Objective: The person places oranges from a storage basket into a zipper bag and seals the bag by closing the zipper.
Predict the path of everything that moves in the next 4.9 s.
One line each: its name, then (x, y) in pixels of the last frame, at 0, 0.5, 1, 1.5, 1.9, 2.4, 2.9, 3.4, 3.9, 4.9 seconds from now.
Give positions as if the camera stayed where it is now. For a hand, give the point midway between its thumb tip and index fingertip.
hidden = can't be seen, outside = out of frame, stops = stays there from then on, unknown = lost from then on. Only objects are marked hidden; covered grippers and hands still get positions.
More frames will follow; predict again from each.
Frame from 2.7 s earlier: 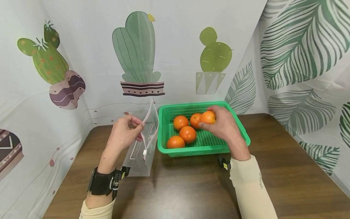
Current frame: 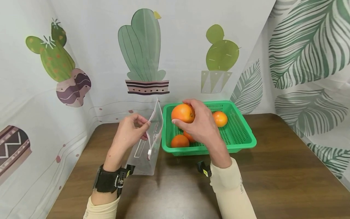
orange: (183, 116) (173, 114) (158, 113) (154, 114) (154, 117) (155, 118) (155, 120) (155, 122) (156, 123) (156, 129)
left hand: (150, 124) (151, 125) (150, 125) (149, 124) (147, 123) (145, 120) (143, 118) stops
right hand: (180, 112) (169, 111) (154, 110) (150, 113) (150, 115) (151, 117) (151, 120) (151, 121) stops

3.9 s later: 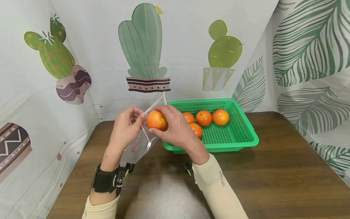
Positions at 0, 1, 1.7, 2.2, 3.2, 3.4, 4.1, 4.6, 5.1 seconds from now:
orange: (157, 121) (157, 127) (138, 138) stops
right hand: (153, 120) (155, 119) (167, 111) (175, 112) (179, 133) (181, 138) (182, 139) (180, 137) (179, 138)

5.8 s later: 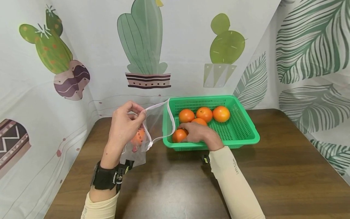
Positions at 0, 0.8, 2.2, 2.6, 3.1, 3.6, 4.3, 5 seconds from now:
orange: (180, 136) (180, 135) (182, 125) (184, 121) (185, 117) (182, 116) (172, 120) (165, 122)
right hand: (180, 136) (180, 136) (180, 125) (183, 122) (184, 117) (181, 118) (170, 121) (163, 124)

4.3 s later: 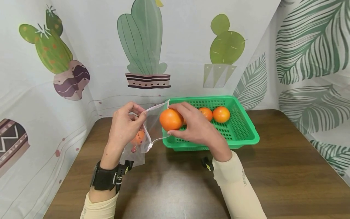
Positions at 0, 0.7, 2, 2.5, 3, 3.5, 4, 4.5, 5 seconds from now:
orange: (171, 120) (164, 123) (156, 133) (148, 132) stops
right hand: (170, 121) (163, 125) (157, 132) (162, 126) (178, 116) (181, 118) (185, 120) (193, 123) (195, 125)

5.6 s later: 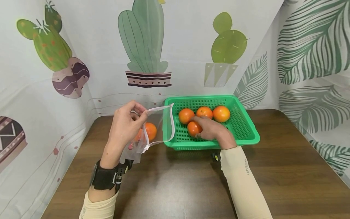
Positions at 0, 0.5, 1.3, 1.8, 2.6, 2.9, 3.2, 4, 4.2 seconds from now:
orange: (195, 129) (195, 129) (194, 128) (193, 126) (192, 121) (190, 120) (188, 120) (180, 122) (178, 123)
right hand: (194, 128) (194, 129) (194, 129) (193, 126) (190, 123) (188, 122) (186, 122) (178, 124) (176, 125)

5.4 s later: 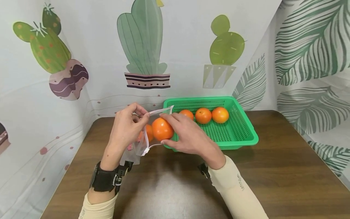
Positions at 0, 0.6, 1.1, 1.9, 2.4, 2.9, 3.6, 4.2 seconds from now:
orange: (162, 129) (157, 135) (152, 138) stops
right hand: (163, 130) (158, 135) (158, 135) (175, 124) (185, 118) (187, 118) (186, 118) (185, 121)

